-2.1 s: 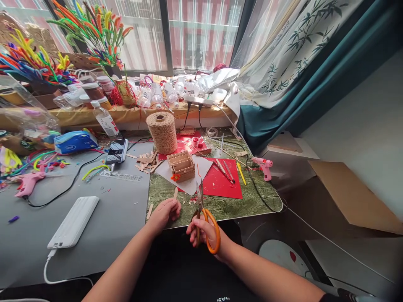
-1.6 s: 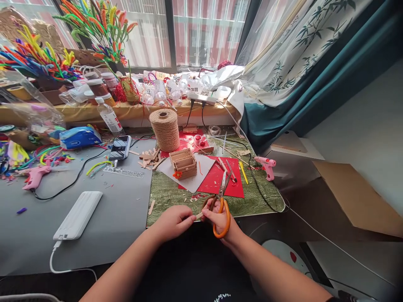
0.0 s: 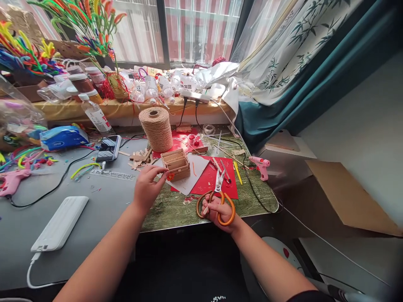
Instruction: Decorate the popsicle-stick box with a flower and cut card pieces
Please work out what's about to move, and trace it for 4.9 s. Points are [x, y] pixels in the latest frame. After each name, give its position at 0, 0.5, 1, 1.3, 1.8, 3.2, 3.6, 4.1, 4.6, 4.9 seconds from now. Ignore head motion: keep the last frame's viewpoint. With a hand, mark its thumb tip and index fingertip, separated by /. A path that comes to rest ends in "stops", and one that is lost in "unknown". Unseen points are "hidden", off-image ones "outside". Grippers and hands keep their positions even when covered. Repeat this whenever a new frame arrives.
popsicle-stick box with orange flower: [176, 164] [177, 164] [173, 155] stops
left hand: [167, 174]/[168, 171] [177, 171]/[174, 172] [173, 162]/[171, 163] [173, 165]/[172, 162] [180, 183]/[183, 183] [200, 172]/[200, 176] [189, 175]/[189, 175] [178, 187]/[179, 186] [166, 185]/[169, 184] [168, 188]/[168, 184]

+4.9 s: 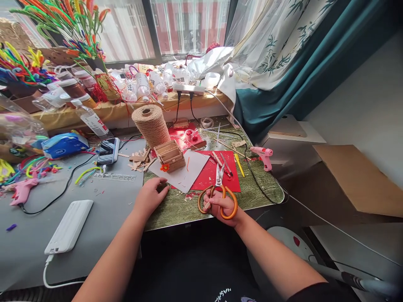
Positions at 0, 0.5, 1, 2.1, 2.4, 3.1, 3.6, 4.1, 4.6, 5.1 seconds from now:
left hand: [167, 187]/[167, 182] [170, 183]/[171, 181] [173, 191]/[173, 191] [171, 186]/[172, 185] [184, 199]/[187, 199] [176, 185]/[176, 186] [180, 190]/[181, 190] [191, 198]/[193, 200] [170, 179]/[172, 178] [171, 180]/[172, 180]

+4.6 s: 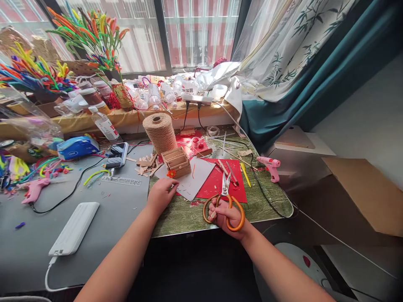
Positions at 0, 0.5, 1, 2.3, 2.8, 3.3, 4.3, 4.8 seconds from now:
orange-handled scissors: [225, 200] [223, 200] [224, 201] [194, 215] [188, 232] [187, 231] [192, 229] [191, 229]
short wooden popsicle stick piece: [213, 216] [210, 216] [211, 217] [170, 197] [171, 206] [173, 207] [179, 205] [178, 204]
left hand: [176, 185]/[178, 185] [177, 186]/[178, 187] [169, 186]/[170, 185] [166, 198]/[163, 208] [167, 203]/[161, 211] [170, 205]/[165, 213] [176, 201]/[171, 210] [174, 200]/[170, 210]
right hand: [216, 210]/[215, 204] [215, 210]/[213, 205] [215, 212]/[215, 205] [185, 232]/[183, 224] [181, 255]/[182, 246] [180, 250]/[185, 250] [184, 240]/[186, 246] [182, 237]/[186, 243]

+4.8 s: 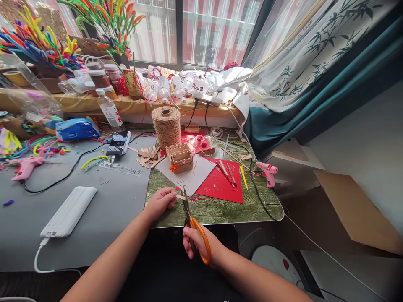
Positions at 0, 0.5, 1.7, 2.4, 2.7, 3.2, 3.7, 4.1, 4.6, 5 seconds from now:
orange-handled scissors: [191, 221] [190, 222] [196, 214] [194, 217] [197, 216] [194, 214] [188, 213] [186, 205] [187, 207] [189, 208]
short wooden popsicle stick piece: [180, 197] [180, 195] [179, 189] [178, 191] [181, 191] [184, 190] [182, 189] [178, 184] stops
left hand: [177, 192]/[172, 202] [178, 190]/[176, 199] [176, 188]/[174, 199] [175, 191]/[174, 201] [180, 188]/[176, 199] [182, 186]/[177, 196] [181, 185]/[175, 190] [175, 183]/[172, 193] [175, 187]/[170, 199] [174, 187]/[168, 199]
right hand: [183, 228]/[185, 235] [182, 227]/[184, 235] [188, 222]/[194, 227] [188, 227]/[197, 226] [192, 229]/[194, 229] [184, 217]/[187, 227] [181, 214]/[181, 225] [182, 207]/[181, 219] unknown

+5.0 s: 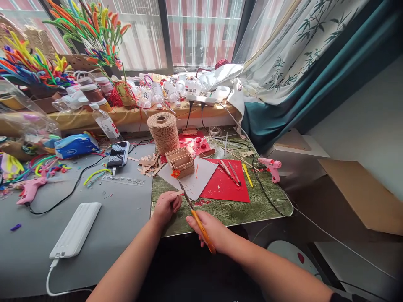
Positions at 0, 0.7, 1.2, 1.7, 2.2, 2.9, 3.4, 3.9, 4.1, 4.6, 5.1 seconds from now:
orange-handled scissors: [195, 215] [196, 219] [191, 216] [192, 218] [192, 217] [193, 216] [210, 209] [212, 202] [208, 200] [196, 220] [196, 223]
short wooden popsicle stick piece: [181, 193] [183, 194] [184, 193] [186, 193] [187, 192] [191, 201] [195, 208] [198, 207] [191, 200] [185, 199] [186, 198]
left hand: [177, 194]/[173, 207] [182, 192]/[179, 203] [183, 191]/[179, 199] [185, 192]/[181, 199] [188, 191]/[184, 196] unknown
right hand: [186, 219]/[193, 225] [187, 221]/[192, 233] [183, 224]/[185, 233] [186, 228]/[186, 234] [185, 226]/[187, 231] [185, 222]/[190, 232] [196, 217]/[197, 215] [201, 208]/[204, 210] [197, 209]/[200, 208] [195, 224]/[187, 233] [192, 229]/[186, 237]

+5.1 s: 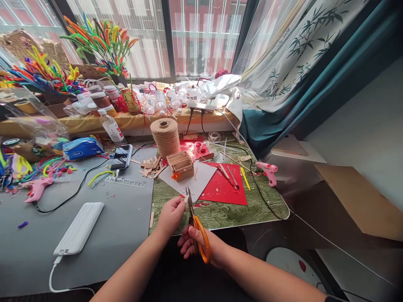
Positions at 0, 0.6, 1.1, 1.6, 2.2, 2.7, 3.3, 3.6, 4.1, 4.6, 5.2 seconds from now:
orange-handled scissors: [195, 221] [194, 220] [193, 219] [192, 218] [192, 219] [193, 218] [223, 196] [229, 186] [227, 188] [230, 188] [230, 188]
right hand: [191, 226]/[185, 235] [185, 223]/[187, 238] [185, 217]/[185, 233] [184, 224]/[187, 233] [185, 231]/[189, 233] [186, 226]/[191, 233] [215, 201]/[221, 206] [231, 194]/[235, 193] [230, 195]/[232, 191] [203, 196]/[203, 194] [205, 190]/[204, 191]

